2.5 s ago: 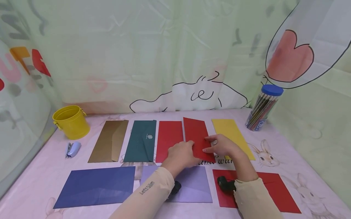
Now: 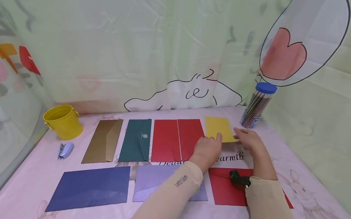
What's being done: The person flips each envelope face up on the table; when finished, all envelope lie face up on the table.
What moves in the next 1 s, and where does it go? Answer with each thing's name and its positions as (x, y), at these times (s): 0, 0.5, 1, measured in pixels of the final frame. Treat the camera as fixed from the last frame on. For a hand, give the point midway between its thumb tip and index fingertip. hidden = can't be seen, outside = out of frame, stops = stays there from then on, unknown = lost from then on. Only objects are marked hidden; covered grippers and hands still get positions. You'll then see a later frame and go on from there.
left hand: (225, 145) (221, 133) (223, 143)
right hand: (243, 130) (232, 131) (234, 139)

